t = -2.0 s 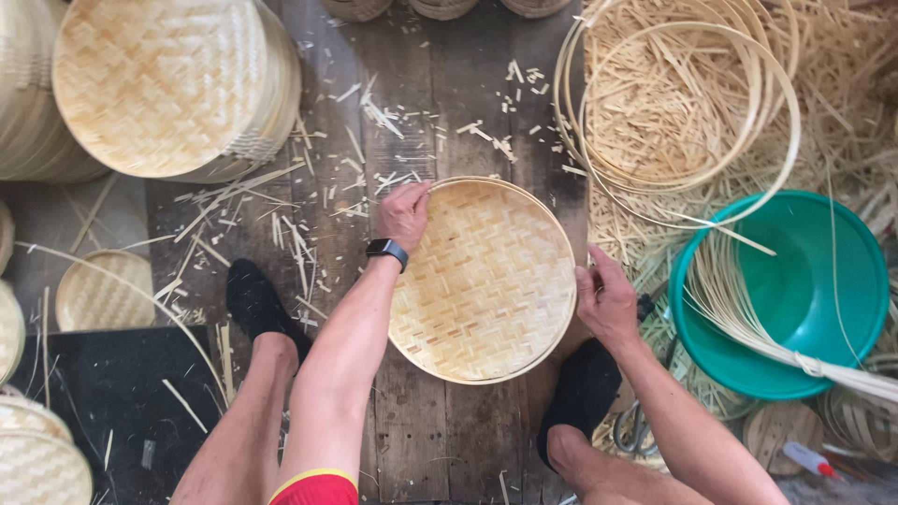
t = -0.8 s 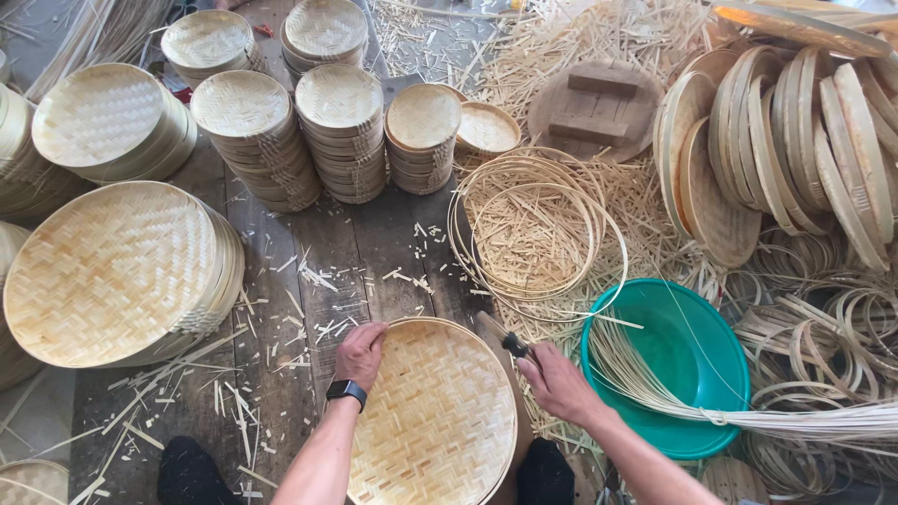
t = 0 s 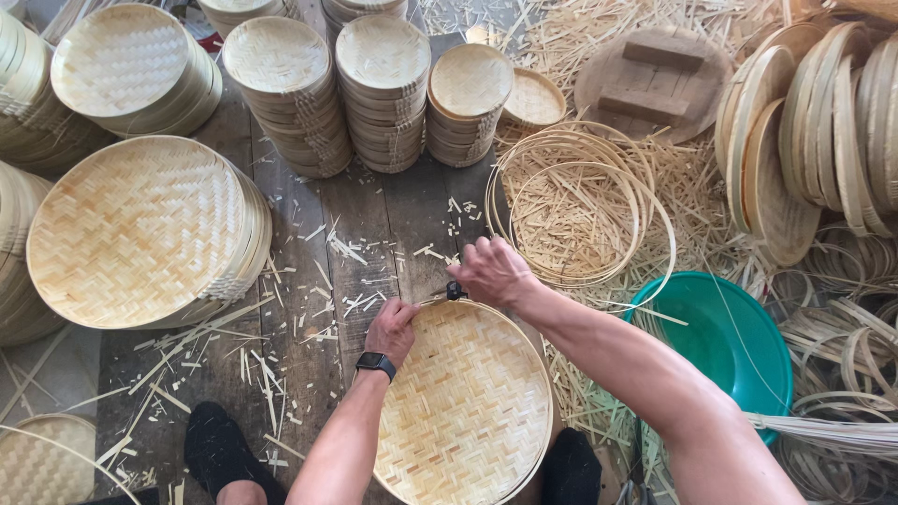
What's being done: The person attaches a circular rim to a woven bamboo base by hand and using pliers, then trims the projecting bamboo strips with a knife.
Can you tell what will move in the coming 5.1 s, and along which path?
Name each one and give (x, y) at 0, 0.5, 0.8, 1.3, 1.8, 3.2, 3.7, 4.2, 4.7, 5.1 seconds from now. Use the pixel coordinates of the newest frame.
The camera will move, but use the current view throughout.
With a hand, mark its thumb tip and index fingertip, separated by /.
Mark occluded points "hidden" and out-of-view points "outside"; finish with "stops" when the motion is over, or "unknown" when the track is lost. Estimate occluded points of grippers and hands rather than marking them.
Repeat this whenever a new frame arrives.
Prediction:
round woven bamboo tray with fitted rim: (457, 404) (459, 403) (452, 399) (443, 392) (442, 393) (439, 387) (442, 378) (443, 377) (443, 381) (450, 391)
dark metal clamping pliers: (456, 289) (437, 292) (439, 289) (439, 289) (439, 289) (422, 285) (385, 284) (383, 286) (375, 297) (365, 329)
left hand: (408, 316)/(417, 310) (411, 311)/(417, 306) (407, 314)/(400, 296) (422, 502)/(412, 479) (429, 502)/(412, 491) (436, 492)/(413, 484) (437, 479)/(426, 474) (441, 474)/(433, 473) (453, 485)/(437, 481) (448, 497)/(425, 492)
right hand: (463, 273)/(474, 271) (429, 280)/(452, 271) (476, 375)/(479, 352) (495, 490)/(513, 465) (490, 491)/(504, 461) (491, 495)/(480, 466) (515, 444)/(508, 442) (497, 454)/(502, 444) (505, 481)/(495, 453) (527, 467)/(518, 464)

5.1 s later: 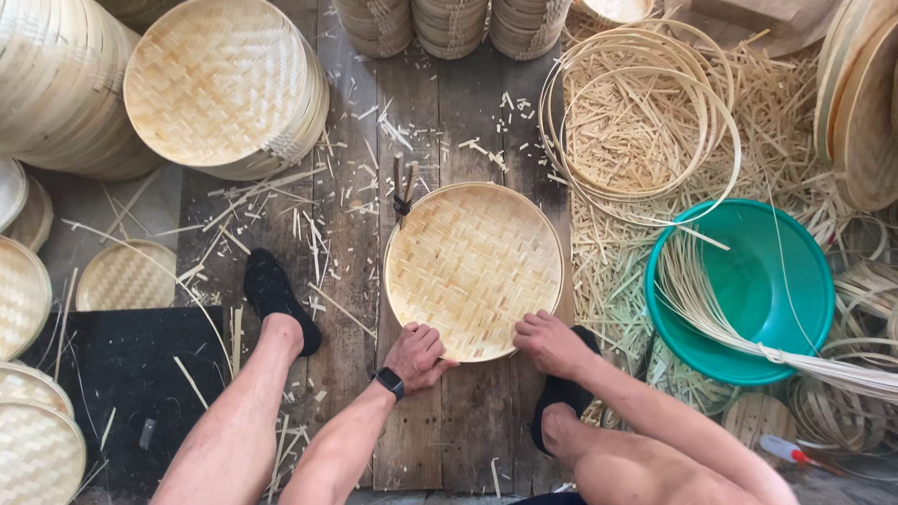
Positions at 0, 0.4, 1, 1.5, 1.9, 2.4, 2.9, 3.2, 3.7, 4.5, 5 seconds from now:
left hand: (456, 361)/(436, 354) (464, 357)/(440, 347) (467, 361)/(441, 351) (469, 352)/(443, 344) (471, 348)/(445, 340) (473, 354)/(447, 346) (467, 362)/(444, 353) (468, 360)/(443, 354) (470, 352)/(447, 349) (457, 353)/(437, 340) (472, 367)/(456, 356)
right hand: (533, 350)/(525, 347) (582, 293)/(561, 228) (476, 216)/(500, 171) (444, 171)/(459, 177) (495, 178)/(508, 176) (534, 201)/(543, 198) (549, 243)/(560, 244) (510, 285)/(516, 275) (496, 353)/(499, 348) (505, 352)/(500, 345) (448, 249)/(456, 243)

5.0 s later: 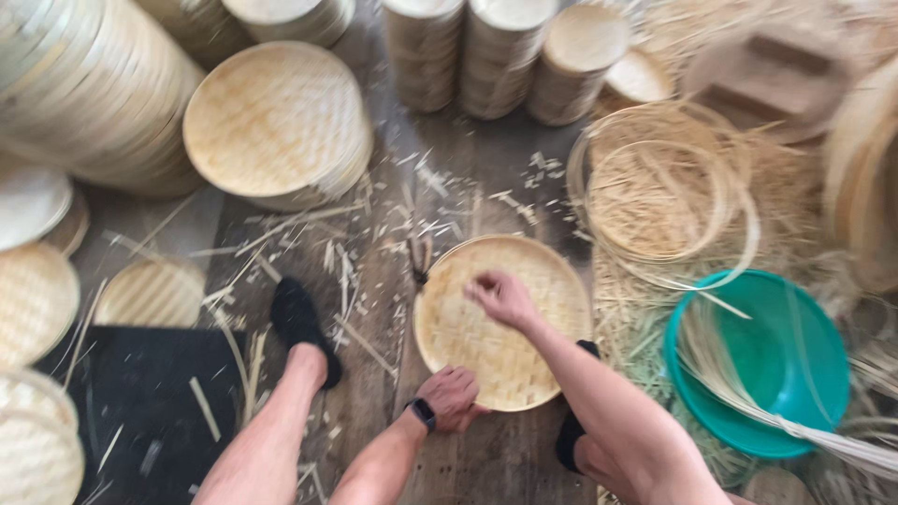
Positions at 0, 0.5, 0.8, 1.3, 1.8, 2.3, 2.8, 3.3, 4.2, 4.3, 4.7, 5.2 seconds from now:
round woven bamboo tray with fitted rim: (502, 323) (510, 323) (509, 322) (501, 300) (497, 305) (498, 304) (497, 310) (498, 311) (488, 300) (488, 299) (482, 297) (499, 298)
dark metal clamping pliers: (420, 269) (425, 273) (428, 274) (422, 261) (422, 261) (422, 261) (422, 261) (422, 261) (434, 232) (435, 231) (464, 216) (506, 209)
left hand: (484, 410)/(469, 397) (494, 413)/(476, 402) (491, 413)/(475, 400) (486, 391)/(470, 389) (486, 398)/(468, 393) (436, 357)/(423, 356) (433, 362)/(430, 367) (419, 317)/(415, 323) (439, 368)/(437, 374) (439, 362)/(437, 369) (445, 370)/(439, 376) (442, 353)/(428, 349)
right hand: (468, 290)/(476, 284) (419, 218)/(426, 254) (444, 242)/(438, 263) (505, 394)/(505, 390) (511, 399)/(520, 387) (488, 398)/(503, 386) (468, 401)/(486, 397) (495, 403)/(512, 395) (500, 389)/(510, 380) (499, 388)/(512, 379) (498, 393)/(509, 375) (508, 396)/(512, 381)

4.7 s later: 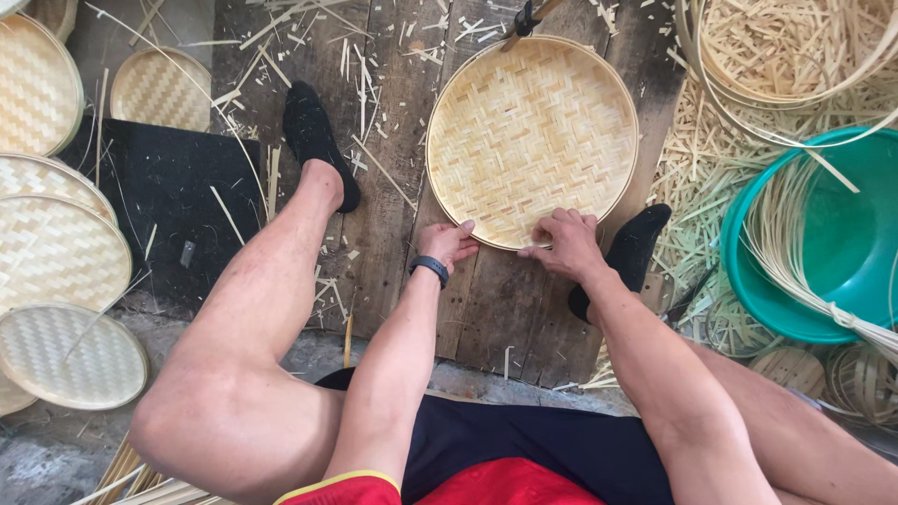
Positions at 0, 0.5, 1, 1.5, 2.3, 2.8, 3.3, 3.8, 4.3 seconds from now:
round woven bamboo tray with fitted rim: (532, 143) (552, 147) (532, 158) (521, 111) (504, 164) (528, 140) (530, 141) (535, 146) (540, 127)
dark metal clamping pliers: (528, 17) (592, 10) (594, 21) (644, 10) (632, 106) (652, 155) (654, 162) (648, 187) (650, 184)
left hand: (473, 221)/(466, 225) (471, 202)/(457, 195) (537, 252)/(530, 251) (531, 211)/(531, 197) (539, 254)/(519, 252) (531, 235)/(525, 228) (537, 238)/(526, 234) (542, 240)/(532, 237) (561, 236)/(566, 212)
right hand: (524, 257)/(541, 241) (534, 263)/(543, 247) (559, 256)/(573, 247) (672, 206)/(685, 181) (570, 251)/(581, 231) (581, 231)/(589, 219) (577, 235)/(592, 221) (567, 241)/(584, 228) (681, 216)/(684, 197)

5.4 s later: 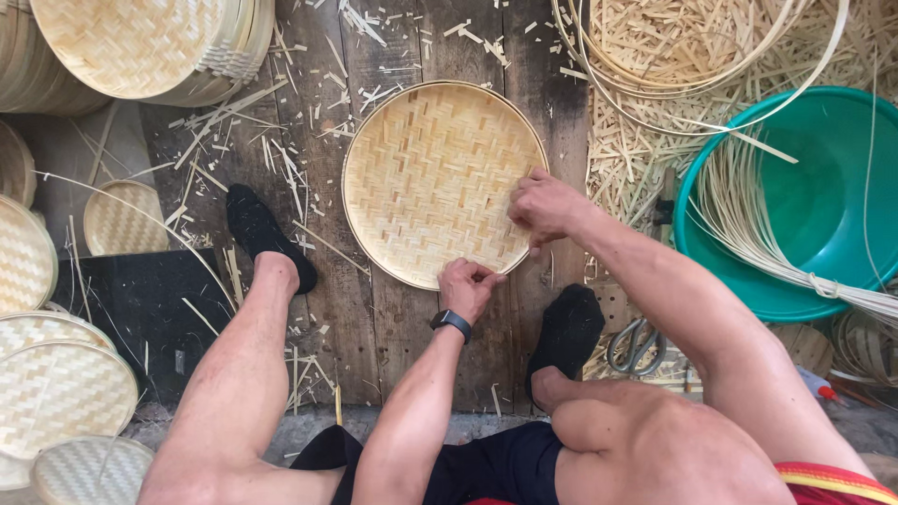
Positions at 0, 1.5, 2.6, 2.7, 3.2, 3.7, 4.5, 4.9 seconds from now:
round woven bamboo tray with fitted rim: (445, 185) (477, 232) (494, 308) (497, 314) (503, 346) (537, 340) (626, 309) (658, 275)
left hand: (503, 278)/(490, 277) (402, 213)/(391, 214) (493, 326)/(490, 288) (496, 336)/(492, 303) (529, 366)/(543, 342) (516, 337)/(513, 304) (268, 436)/(232, 439) (313, 318)/(293, 306)
right hand: (538, 257)/(535, 230) (559, 200)/(578, 211) (558, 317)/(547, 282) (559, 323)/(551, 298) (557, 348)/(551, 323) (610, 349)/(623, 319) (765, 311)/(745, 302) (839, 310)/(803, 301)

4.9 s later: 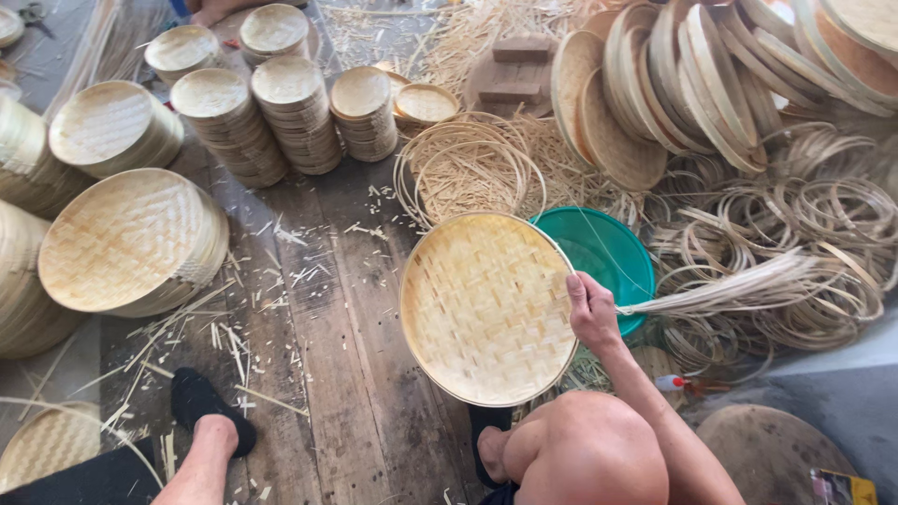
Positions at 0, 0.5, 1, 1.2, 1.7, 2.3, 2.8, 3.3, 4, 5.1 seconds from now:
round woven bamboo tray with fitted rim: (490, 309) (829, 31) hidden hidden hidden hidden hidden hidden hidden hidden
round woven bamboo base: (119, 240) (119, 240) (119, 240) (119, 240) (119, 240) (119, 240) (128, 215) (145, 170) (366, 274) (364, 306)
thin bamboo hoop: (481, 188) (481, 188) (481, 188) (481, 188) (481, 188) (481, 188) (481, 188) (481, 188) (481, 188) (460, 143)
left hand: (254, 389)/(238, 375) (263, 405)/(245, 389) (233, 467)/(211, 445) outside/(197, 487) (211, 399)/(189, 377) (214, 287)/(194, 269) (191, 275)/(186, 266) (160, 239)/(163, 228) (358, 357)/(375, 344) (367, 325)/(353, 315)
right hand: (569, 278)/(564, 290) (877, 127)/(813, 113) (571, 307)/(563, 312) (588, 361)/(583, 362) (532, 369)/(532, 372) (468, 358)/(474, 360) (466, 360)/(469, 360) (461, 359)/(464, 360) (466, 331)/(466, 332) (467, 214)/(464, 209)

